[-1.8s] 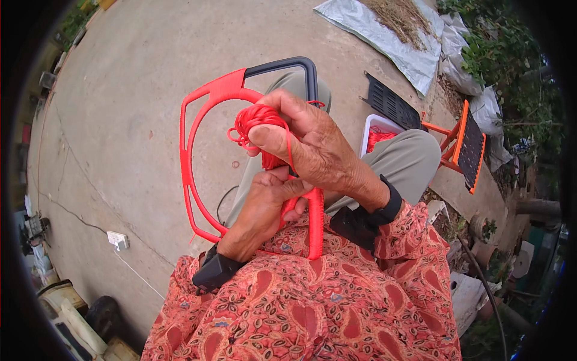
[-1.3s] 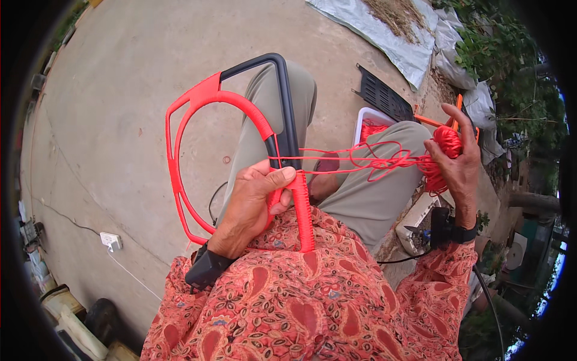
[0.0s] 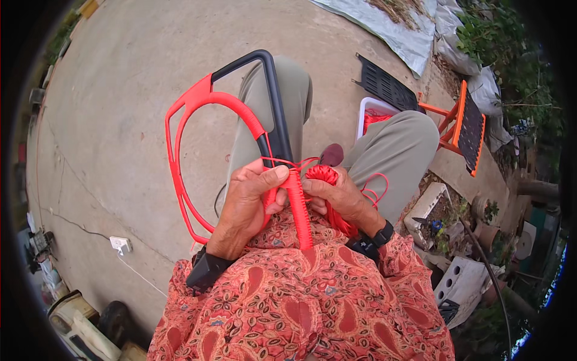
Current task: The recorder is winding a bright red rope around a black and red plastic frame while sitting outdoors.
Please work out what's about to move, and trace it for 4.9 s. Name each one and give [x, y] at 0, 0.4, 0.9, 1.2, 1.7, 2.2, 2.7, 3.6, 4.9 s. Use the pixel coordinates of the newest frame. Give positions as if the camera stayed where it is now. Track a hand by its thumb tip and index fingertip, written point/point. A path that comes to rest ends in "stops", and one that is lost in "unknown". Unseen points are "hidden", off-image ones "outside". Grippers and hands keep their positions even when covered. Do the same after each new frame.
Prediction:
black and red plastic frame: [247, 116] [235, 118] [223, 122] [226, 122] [231, 120] [240, 117] [248, 118] [244, 114] [232, 118]
bundle of bright red rope: [330, 191] [328, 182] [372, 178] [374, 166] [321, 177] [330, 178] [336, 176] [322, 169] [230, 149]
left hand: [283, 167]/[290, 170] [273, 169]/[280, 169] [266, 168]/[273, 168] [269, 170]/[275, 169] [273, 168]/[279, 170] [260, 158]/[270, 166] [262, 167]/[266, 178] [281, 165]/[286, 167] [277, 177]/[282, 174]
right hand: [303, 185]/[298, 183] [305, 176]/[298, 165] [366, 160]/[369, 167] [372, 147]/[372, 153] [308, 162]/[298, 156] [312, 167]/[324, 182] [315, 164]/[323, 176] [297, 165]/[302, 167] [250, 151]/[254, 133]

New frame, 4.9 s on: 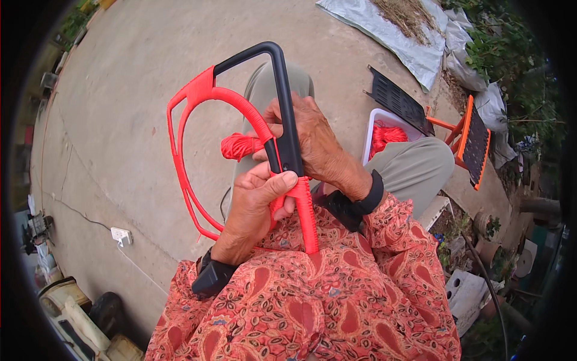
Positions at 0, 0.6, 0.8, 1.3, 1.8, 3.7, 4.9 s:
black and red plastic frame: [253, 116] [252, 114] [254, 114] [254, 116] [261, 112] [233, 117] [258, 92]
bundle of bright red rope: [248, 145] [256, 149] [258, 149] [257, 148] [261, 147] [300, 165] [259, 145]
left hand: [292, 174]/[296, 173] [284, 161]/[292, 162] [285, 162]/[291, 164] [287, 163]/[291, 163] [292, 162]/[298, 165] [278, 173]/[285, 168] [316, 170]/[317, 163]
right hand: [266, 149]/[272, 132] [312, 149]/[307, 138] [309, 175]/[306, 178] [344, 176]/[352, 184] [362, 99]/[348, 108] [291, 165]/[284, 135] [268, 145]/[253, 126]

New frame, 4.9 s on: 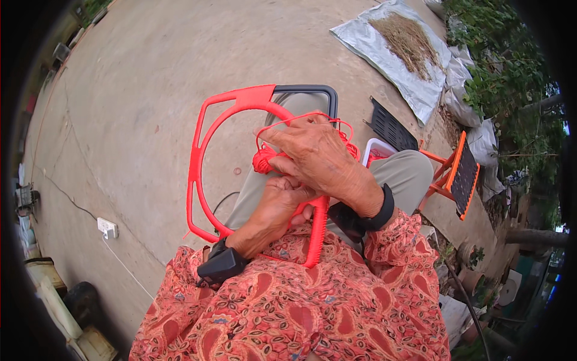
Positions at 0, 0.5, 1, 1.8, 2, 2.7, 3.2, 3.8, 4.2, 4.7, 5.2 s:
black and red plastic frame: [275, 109] [277, 109] [283, 105] [278, 122] [277, 122] [276, 126] [272, 125] [267, 128] [276, 129] [277, 131] [283, 135]
bundle of bright red rope: [270, 158] [271, 160] [337, 131] [271, 151] [270, 152] [269, 150] [319, 164] [458, 215] [405, 221] [350, 216] [373, 225]
left hand: [318, 189]/[319, 182] [318, 187]/[318, 183] [327, 189]/[326, 186] [308, 184]/[312, 185] [306, 184]/[311, 183] [302, 180]/[304, 184] [298, 179]/[301, 182] [293, 176]/[297, 179] [300, 179]/[304, 180] [299, 180]/[303, 183] [288, 175]/[294, 186]
right hand: [279, 159]/[268, 140] [288, 166]/[278, 150] [290, 164]/[287, 150] [328, 162]/[335, 153] [319, 171]/[325, 155] [330, 173]/[334, 151] [345, 184]/[349, 166] [484, 199]/[478, 201] [401, 202]/[396, 190] [349, 205]/[346, 214] [373, 215]/[374, 223]

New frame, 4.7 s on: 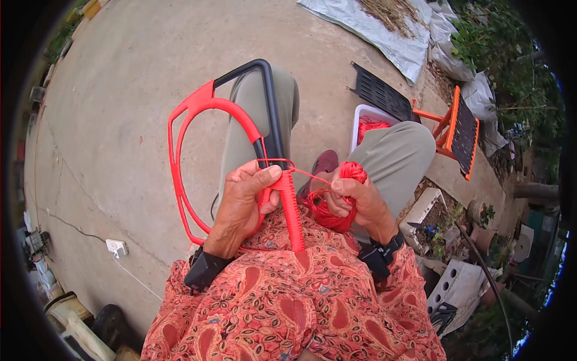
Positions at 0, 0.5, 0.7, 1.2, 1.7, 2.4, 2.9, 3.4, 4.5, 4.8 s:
black and red plastic frame: [244, 119] [251, 121] [258, 123] [256, 121] [260, 120] [262, 122] [260, 119] [259, 119] [249, 117] [253, 116]
bundle of bright red rope: [339, 196] [366, 202] [363, 197] [329, 179] [336, 185] [339, 189] [340, 212] [307, 119] [250, 153] [256, 153]
left hand: [277, 167]/[283, 168] [264, 164]/[273, 174] [268, 169]/[276, 182] [266, 166]/[277, 180] [267, 166]/[279, 172] [296, 178]/[296, 176] [294, 174]/[294, 171] [300, 185]/[300, 181] [283, 167]/[289, 168] [289, 169]/[294, 167]
right hand: [336, 184]/[335, 194] [365, 192]/[368, 200] [354, 173]/[355, 179] [305, 173]/[309, 186] [309, 191]/[320, 196] [317, 191]/[324, 196] [338, 218]/[332, 198] [306, 134]/[306, 119] [321, 200]/[326, 205] [321, 112]/[322, 118]

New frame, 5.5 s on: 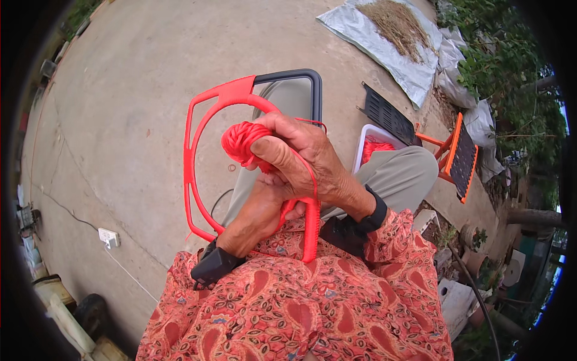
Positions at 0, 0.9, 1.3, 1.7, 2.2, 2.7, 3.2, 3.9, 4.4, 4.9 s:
black and red plastic frame: [265, 106] [261, 125] [260, 126] [259, 125] [258, 124] [265, 123] [268, 125] [271, 124] [277, 127] [278, 125]
bundle of bright red rope: [250, 146] [436, 145] [312, 181] [364, 174] [366, 178] [363, 208] [342, 187] [337, 186] [340, 169] [336, 164]
left hand: [304, 176]/[305, 169] [291, 175]/[295, 175] [290, 174]/[292, 175] unknown
right hand: [253, 165]/[250, 149] [428, 138]/[432, 136] [299, 185]/[298, 179] [349, 167]/[349, 171] [354, 170]/[359, 178] [366, 194]/[372, 204] [333, 176]/[327, 168] [320, 183]/[323, 191] [333, 154]/[336, 163] [321, 157]/[332, 165]

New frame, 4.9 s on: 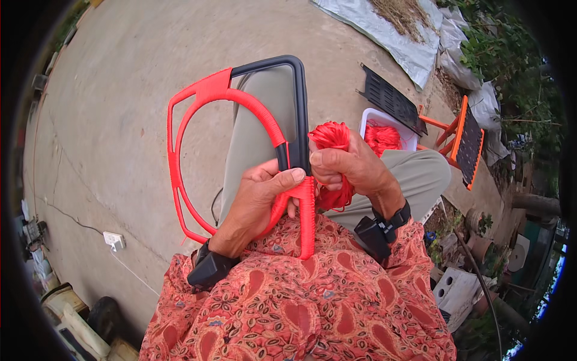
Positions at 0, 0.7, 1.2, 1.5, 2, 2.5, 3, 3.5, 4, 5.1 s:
black and red plastic frame: [268, 119] [269, 119] [270, 118] [270, 119] [267, 116] [264, 117] [274, 118] [244, 86] [241, 91] [268, 120]
bundle of bright red rope: [332, 161] [334, 163] [336, 164] [342, 172] [347, 201] [347, 209] [363, 140] [278, 113] [279, 97] [349, 109]
left hand: [297, 168]/[301, 172] [294, 171]/[302, 170] [302, 172]/[305, 172] [304, 175]/[304, 173] [302, 171]/[302, 173] [297, 170]/[299, 172] [308, 180]/[307, 179] [322, 183]/[319, 178] [309, 170]/[312, 167] [303, 180]/[304, 177]
right hand: [315, 154]/[328, 161] [316, 157]/[329, 163] [320, 156]/[326, 162] [331, 150]/[329, 158] [340, 189]/[329, 191] [346, 220]/[341, 202] [363, 144]/[361, 125] [283, 131]/[260, 114] [271, 165]/[256, 157] [379, 114]/[371, 104]

